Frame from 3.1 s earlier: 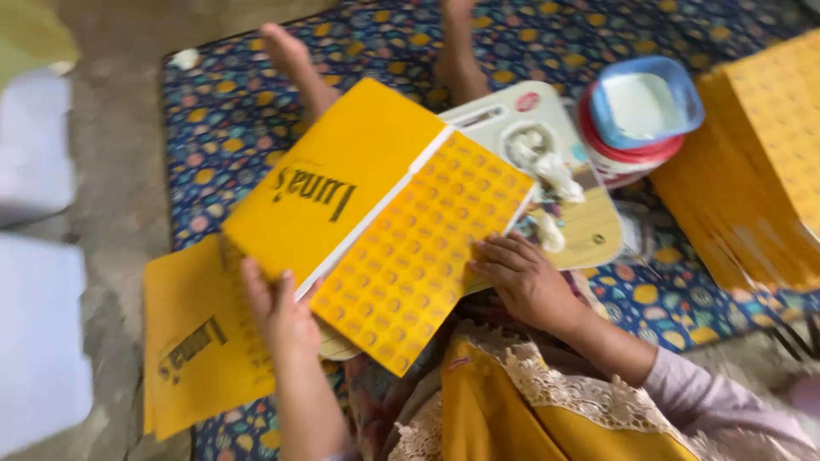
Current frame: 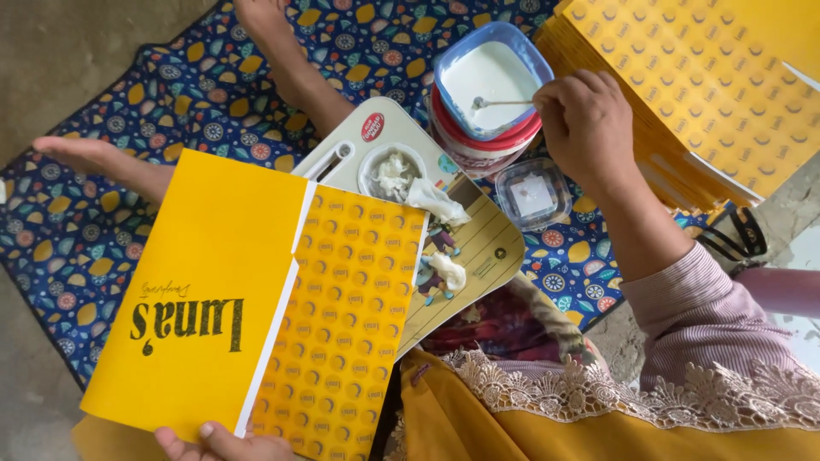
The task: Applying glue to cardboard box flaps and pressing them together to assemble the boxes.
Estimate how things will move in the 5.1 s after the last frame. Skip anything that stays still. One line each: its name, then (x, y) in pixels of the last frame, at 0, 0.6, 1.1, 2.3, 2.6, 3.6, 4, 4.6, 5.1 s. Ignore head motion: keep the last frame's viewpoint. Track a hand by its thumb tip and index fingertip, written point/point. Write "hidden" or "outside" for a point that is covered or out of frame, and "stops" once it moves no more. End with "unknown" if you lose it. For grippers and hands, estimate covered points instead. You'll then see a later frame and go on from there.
yellow Luna's cardboard box blank: (266, 307) (283, 286) (279, 291) (327, 279) (302, 294) (256, 339) (258, 333) (262, 326) (262, 325)
glue applicator stick: (505, 102) (510, 87) (506, 82) (405, 278) (383, 344) (346, 362) (348, 338) (339, 351) (339, 388)
left hand: (206, 429)/(163, 424) (214, 413)/(180, 402) (214, 417)/(178, 404) (254, 394)/(252, 387) (262, 399)/(254, 387) (265, 419)/(246, 402) (271, 416)/(246, 402) (277, 407)/(250, 398) (279, 399)/(254, 397)
right hand: (545, 98)/(543, 101) (551, 95)/(547, 94) (546, 95)/(542, 93) (441, 268)/(424, 269) (405, 330)/(394, 336) (368, 348)/(367, 347) (375, 326)/(371, 324) (364, 341)/(361, 339) (364, 370)/(363, 374)

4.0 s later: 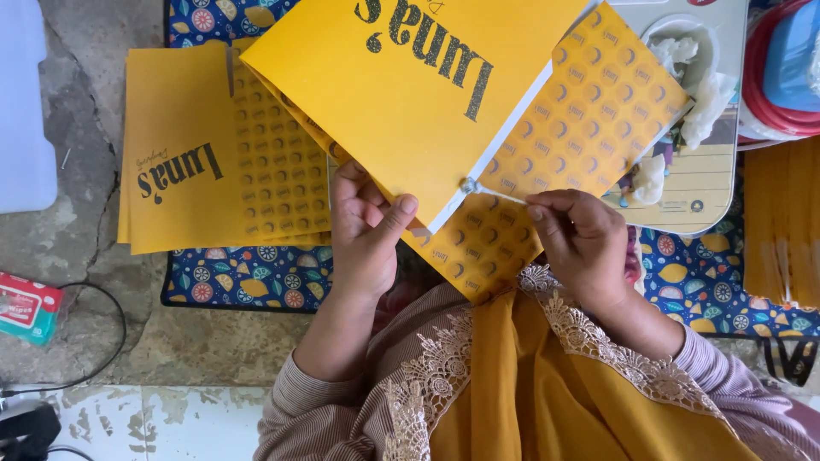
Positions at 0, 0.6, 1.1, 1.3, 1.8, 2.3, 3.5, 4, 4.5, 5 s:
glue applicator stick: (496, 195) (492, 199) (461, 231) (450, 236) (442, 243) (447, 236) (442, 237) (485, 209) (475, 213) (470, 221)
right hand: (540, 208)/(536, 204) (532, 212)/(530, 208) (506, 237)/(505, 239) (489, 239)/(491, 241) (482, 242)/(488, 248) (487, 239)/(487, 239) (485, 240)/(480, 236) (529, 222)/(525, 221) (520, 222)/(522, 230) (517, 230)/(517, 234)

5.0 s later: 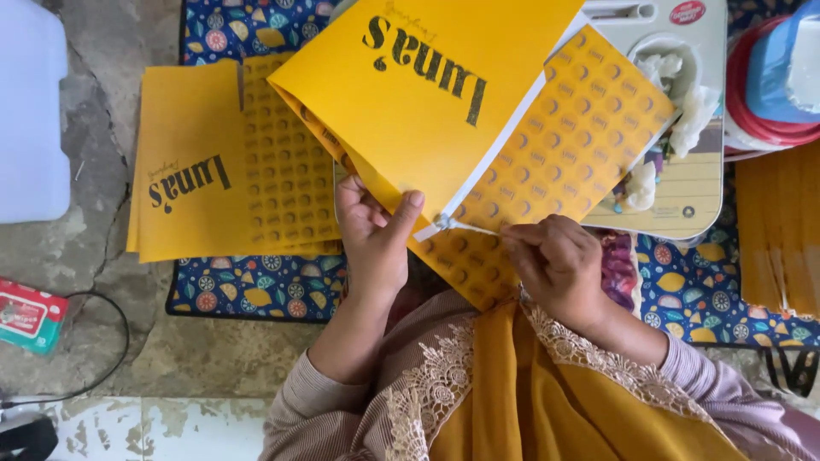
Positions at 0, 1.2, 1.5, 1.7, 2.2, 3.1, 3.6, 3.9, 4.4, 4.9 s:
glue applicator stick: (471, 228) (504, 184) (454, 248) (470, 229) (436, 254) (492, 192) (496, 186) (524, 153) (509, 172) (564, 114)
left hand: (422, 195)/(381, 178) (416, 196)/(379, 177) (417, 197)/(378, 180) (417, 198)/(378, 181) (415, 197)/(376, 178) (402, 197)/(369, 175) (392, 197)/(362, 175) (389, 203)/(364, 177) (385, 205)/(361, 178) (382, 210)/(361, 180)
right hand: (517, 236)/(517, 240) (541, 198)/(536, 197) (497, 247)/(502, 255) (510, 235)/(512, 239) (478, 251)/(470, 250) (529, 199)/(534, 207) (537, 194)/(531, 194) (561, 165)/(557, 159) (549, 181)/(542, 178) (597, 129)/(594, 123)

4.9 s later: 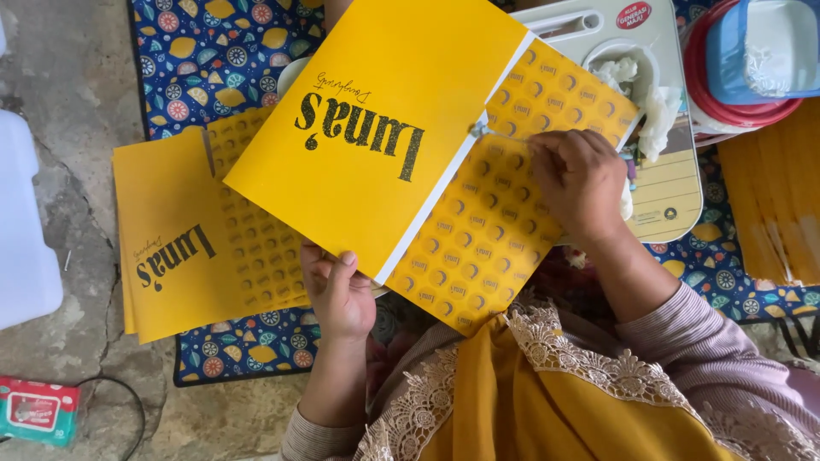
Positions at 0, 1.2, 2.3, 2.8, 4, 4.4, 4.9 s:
glue applicator stick: (505, 136) (514, 127) (460, 202) (489, 152) (456, 205) (500, 136) (498, 156)
right hand: (542, 145)/(536, 141) (551, 138)/(544, 130) (500, 207)/(499, 209) (529, 161)/(521, 158) (499, 206)/(492, 206) (537, 147)/(529, 141) (535, 167)/(529, 165)

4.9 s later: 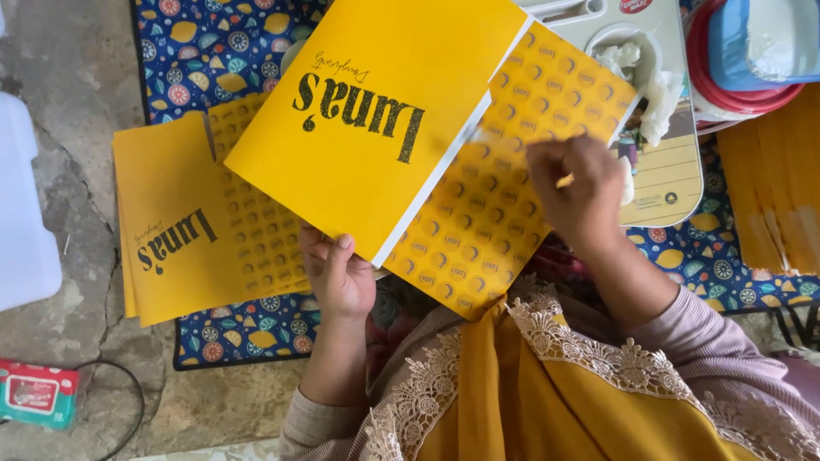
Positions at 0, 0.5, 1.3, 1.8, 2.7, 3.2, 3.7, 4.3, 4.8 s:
yellow Luna's cardboard box blank: (436, 138) (434, 140) (432, 137) (430, 138) (403, 160) (396, 156) (427, 146) (422, 128) (411, 127)
glue applicator stick: (502, 142) (418, 247) (508, 106) (508, 110) (426, 256) (415, 282) (660, 184) hidden hidden
left hand: (345, 242)/(319, 220) (346, 241)/(320, 223) (345, 243)/(318, 220) (346, 244)/(319, 222) (352, 246)/(310, 216) (356, 254)/(314, 217) (359, 249)/(330, 211) (339, 248)/(331, 193) (311, 234)/(304, 191)
right hand: (538, 154)/(533, 151) (470, 237)/(456, 242) (545, 115)/(537, 107) (543, 121)/(536, 114) (469, 247)/(461, 248) (455, 275)/(440, 272) (692, 202)/(687, 203) (688, 219)/(687, 219) (734, 208)/(733, 198)

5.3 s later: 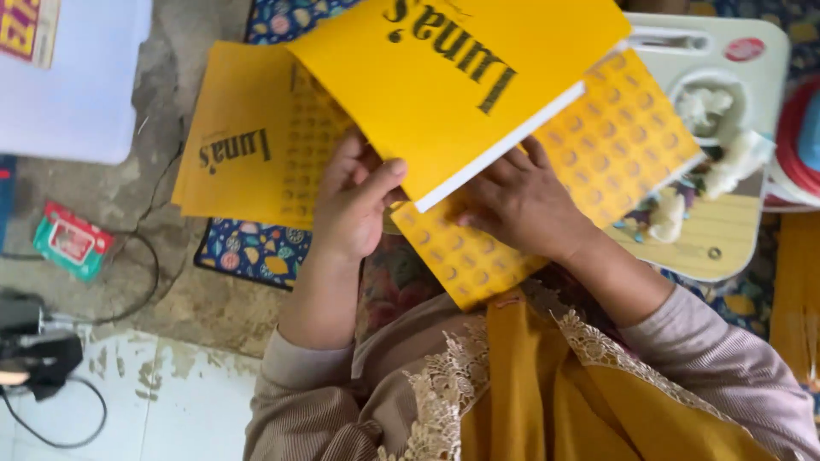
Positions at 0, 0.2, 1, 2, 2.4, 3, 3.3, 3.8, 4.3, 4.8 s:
yellow Luna's cardboard box blank: (500, 122) (495, 119) (479, 111) (481, 113) (487, 111) (488, 97) (498, 96) (501, 97) (513, 103) (522, 107)
left hand: (404, 162)/(391, 121) (396, 147)/(390, 115) (407, 184)/(404, 141) (404, 181)/(401, 140) (399, 169)/(392, 126) (408, 171)/(398, 107) (424, 186)/(404, 107) (421, 177)/(403, 105) (415, 173)/(401, 105) (423, 175)/(407, 112)
right hand: (450, 225)/(464, 177) (454, 229)/(454, 184) (459, 223)/(460, 203) (456, 208)/(459, 191) (460, 188)/(465, 173) (454, 163)/(454, 144) (456, 160)/(456, 140) (461, 164)/(460, 136) (513, 158)/(520, 125) (509, 163)/(520, 131)

